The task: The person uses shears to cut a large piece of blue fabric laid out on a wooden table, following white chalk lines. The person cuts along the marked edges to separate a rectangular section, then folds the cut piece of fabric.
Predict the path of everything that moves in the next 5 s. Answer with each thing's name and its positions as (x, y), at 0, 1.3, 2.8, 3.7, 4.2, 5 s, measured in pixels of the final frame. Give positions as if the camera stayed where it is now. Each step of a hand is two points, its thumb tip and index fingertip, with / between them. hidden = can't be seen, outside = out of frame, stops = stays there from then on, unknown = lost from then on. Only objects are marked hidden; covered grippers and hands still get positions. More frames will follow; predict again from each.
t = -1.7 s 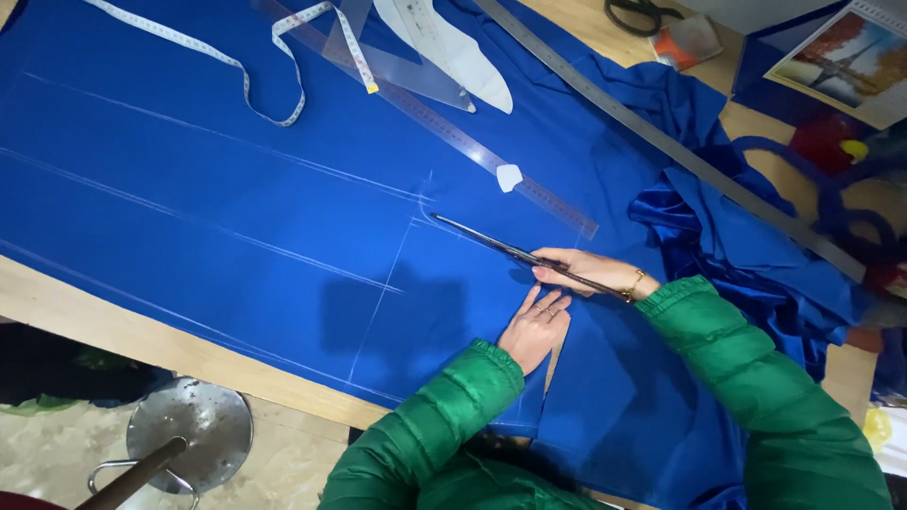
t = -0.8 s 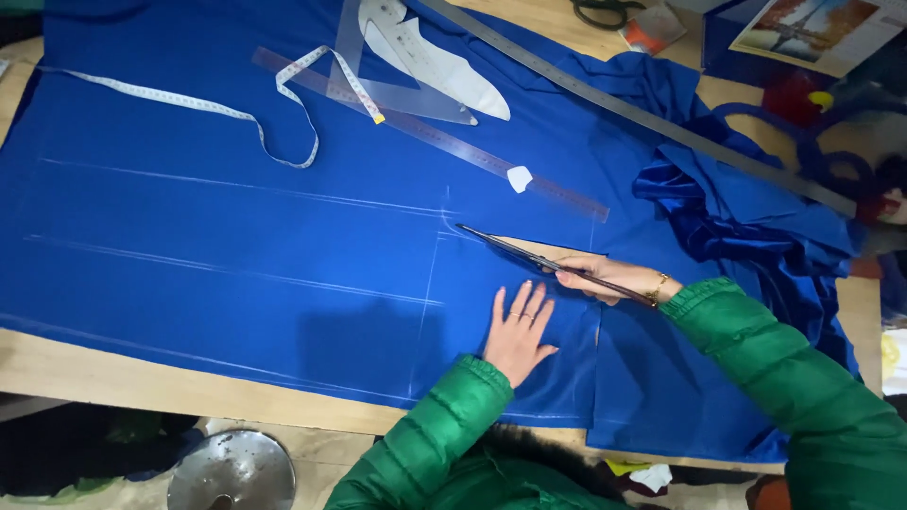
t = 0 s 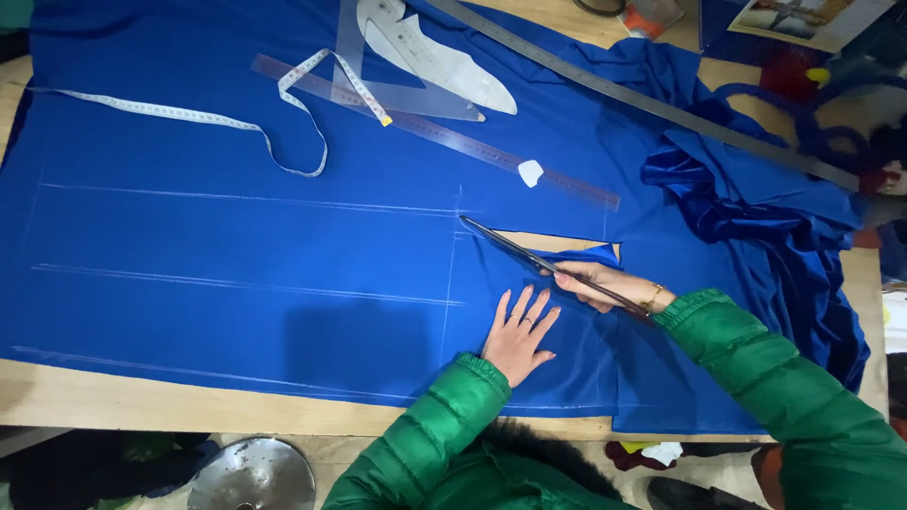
large tailor's shears with brown handles: (546, 265) (520, 285) (484, 291) (537, 234) (503, 195) (484, 196)
left hand: (553, 354)/(559, 309) (513, 406)/(538, 364) (501, 421)/(525, 382) (502, 296)/(482, 244) stops
right hand: (551, 275)/(539, 274) (522, 288)/(516, 290) (473, 289)/(494, 299) (557, 237)/(540, 234) (519, 199)/(501, 196) (494, 201)/(483, 197)

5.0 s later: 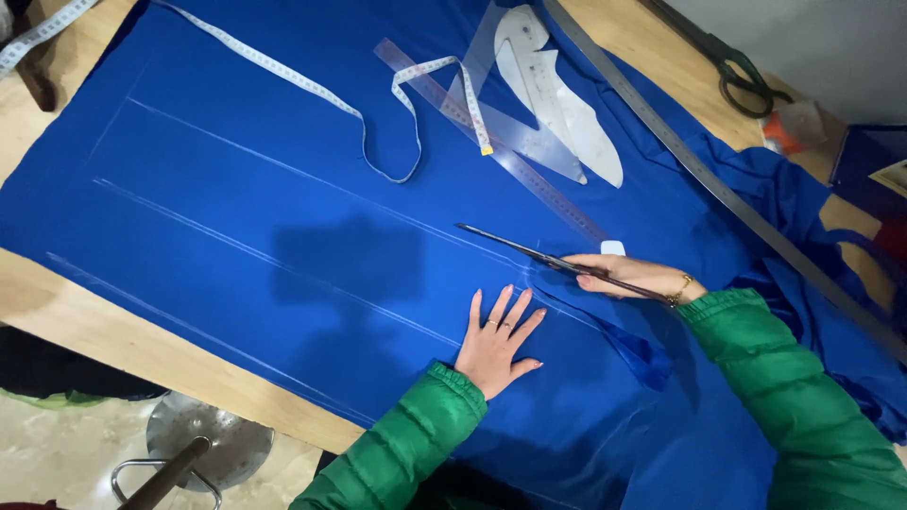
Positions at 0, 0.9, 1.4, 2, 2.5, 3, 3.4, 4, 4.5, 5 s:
large tailor's shears with brown handles: (558, 264) (520, 245) (484, 229) (444, 213) (404, 196) (383, 190) (361, 180) (313, 163) (269, 142) (233, 132)
left hand: (540, 363)/(546, 309) (540, 363)/(545, 309) (541, 364)/(546, 310) (539, 375)/(538, 310) (517, 387)/(529, 323) (390, 334)/(378, 278) (301, 312)/(267, 259) (263, 334)/(235, 282) (263, 333)/(226, 281) (262, 331)/(221, 280)
right hand: (570, 277)/(555, 261) (530, 253)/(521, 255) (492, 232)/(487, 240) (447, 225)/(442, 216) (409, 209)/(404, 205) (387, 200)/(387, 206) (363, 193)/(368, 197) (307, 171)/(320, 171) (262, 152)/(283, 149) (222, 141)/(249, 146)

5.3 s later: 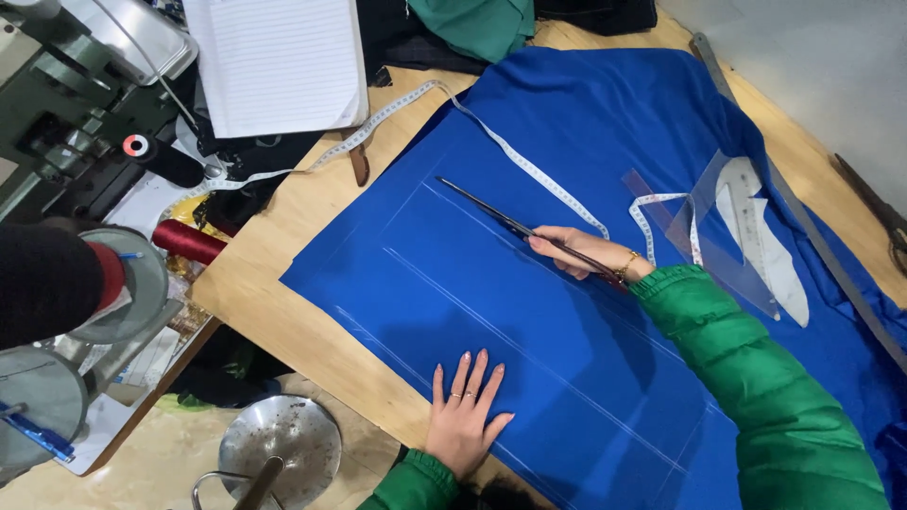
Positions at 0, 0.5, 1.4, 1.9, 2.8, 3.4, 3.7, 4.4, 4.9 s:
large tailor's shears with brown handles: (524, 232) (517, 228) (495, 228) (485, 223) (663, 401) outside outside outside outside
chalk-marked blue fabric piece: (556, 374) (556, 374) (556, 374) (556, 374) (582, 377) (652, 411) (658, 426) (644, 432) (644, 440)
left hand: (516, 414)/(503, 365) (516, 415)/(503, 366) (515, 416)/(502, 368) (515, 418)/(503, 369) (622, 483)/(586, 402) (608, 469)/(608, 418) (516, 456)/(510, 402) (476, 461)/(480, 432) (477, 452)/(478, 443)
right hand: (529, 242)/(522, 237) (520, 239)/(514, 236) (488, 233)/(509, 249) (476, 225)/(499, 243) (676, 441)/(639, 391) outside outside outside outside

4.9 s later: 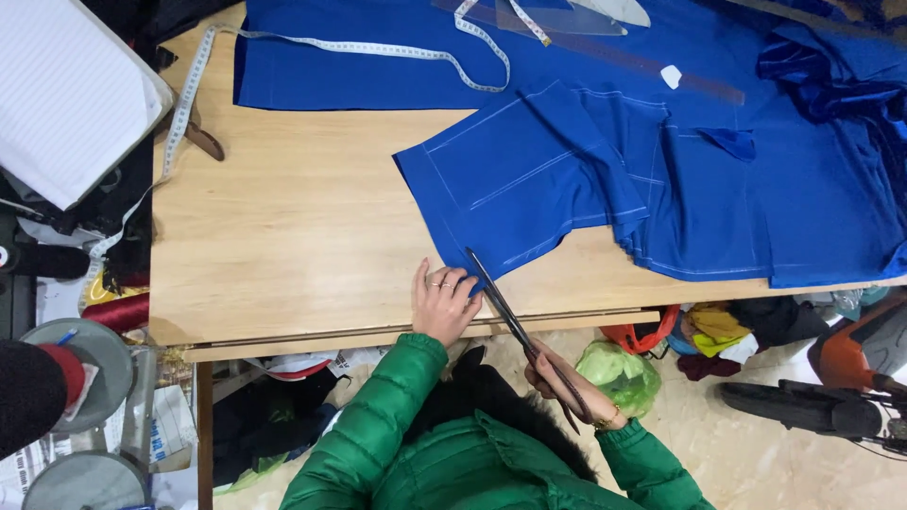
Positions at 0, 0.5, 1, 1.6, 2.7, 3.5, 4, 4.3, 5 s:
large tailor's shears with brown handles: (526, 341) (525, 339) (528, 338) (503, 303) (479, 277) (457, 251) (448, 246) (443, 236) (438, 232)
left hand: (479, 287)/(475, 280) (481, 285)/(477, 283) (479, 286)/(477, 286) (478, 287)/(477, 286) (475, 294)/(470, 295) (463, 293)/(459, 294) (458, 298)/(455, 299) stops
right hand: (535, 357)/(509, 338) (532, 362)/(514, 330) (530, 351)/(513, 334) (512, 314)/(492, 322) (483, 281)/(484, 300) (461, 247)/(461, 262) (449, 241)/(454, 254) (447, 232)/(442, 257) (437, 224)/(444, 245)

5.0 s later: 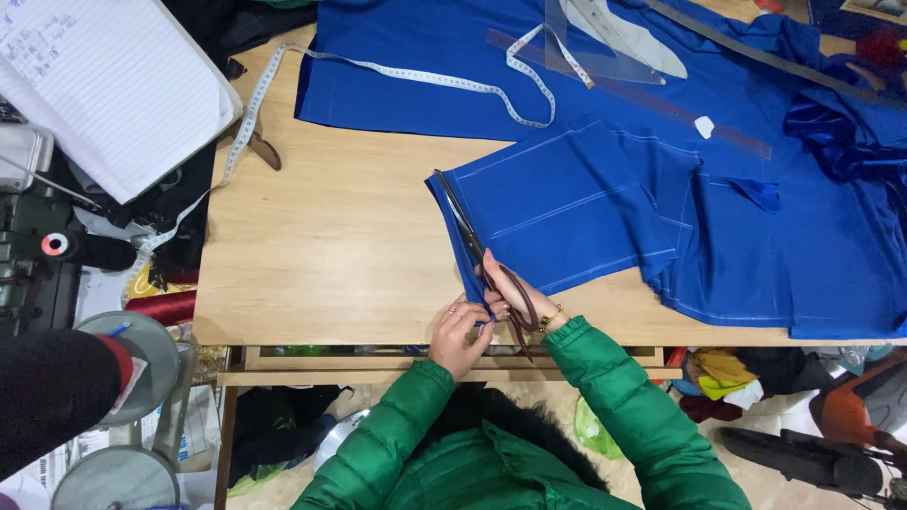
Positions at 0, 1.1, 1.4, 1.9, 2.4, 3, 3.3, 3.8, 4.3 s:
large tailor's shears with brown handles: (478, 255) (522, 299) (517, 314) (520, 331) (579, 343) (722, 332) (758, 331) (790, 323) (778, 315)
chalk-marked blue fabric piece: (624, 215) (624, 215) (624, 215) (624, 215) (624, 215) (645, 217) (668, 242) (700, 243) (727, 247)
narrow blue fabric strip: (458, 246) (386, 308) (318, 386) hidden hidden hidden hidden hidden hidden
left hand: (492, 322)/(489, 322) (345, 379)/(341, 378) (298, 422)/(300, 421) (346, 390)/(343, 382) (471, 311)/(453, 294) (394, 241)/(394, 238) (480, 220)/(484, 202) (583, 236)/(557, 213) (683, 247)/(656, 219)
right hand: (481, 248)/(479, 267) (534, 302)/(511, 321) (531, 319)/(507, 338) (535, 341)/(507, 350) (593, 360)/(559, 356) (733, 353)/(693, 338) (774, 349)/(729, 337) (802, 338)/(757, 331) (802, 331)/(744, 319)

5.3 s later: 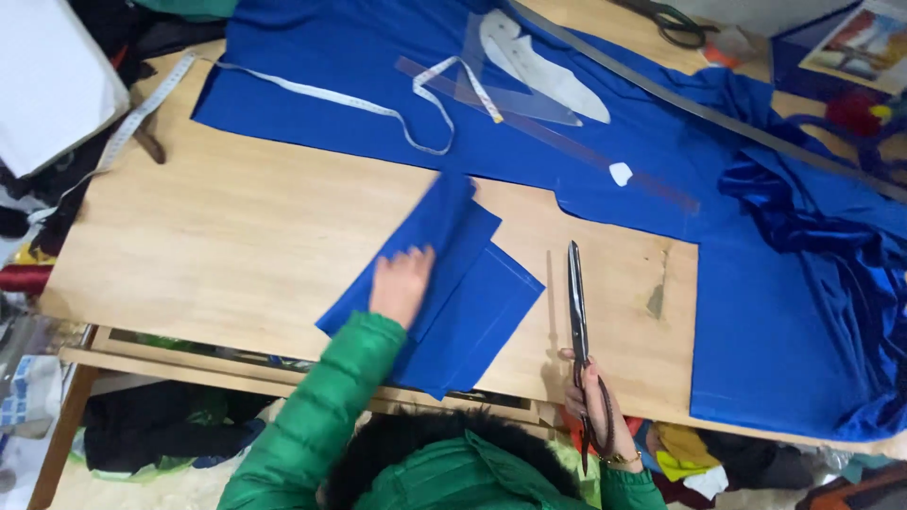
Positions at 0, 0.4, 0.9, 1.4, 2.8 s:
large tailor's shears with brown handles: (581, 348) (555, 333) (513, 322) (494, 306) (473, 297)
chalk-marked blue fabric piece: (437, 290) (452, 288) (349, 257) (334, 238) (37, 203)
left hand: (421, 274)/(428, 250) (409, 278)/(397, 255) (361, 272)/(350, 257) (340, 247)/(335, 225) (264, 252)/(237, 218)
right hand: (586, 366)/(558, 354) (561, 355)/(535, 344) (517, 337)/(495, 330) (498, 323)/(479, 315) (469, 313)/(456, 305)

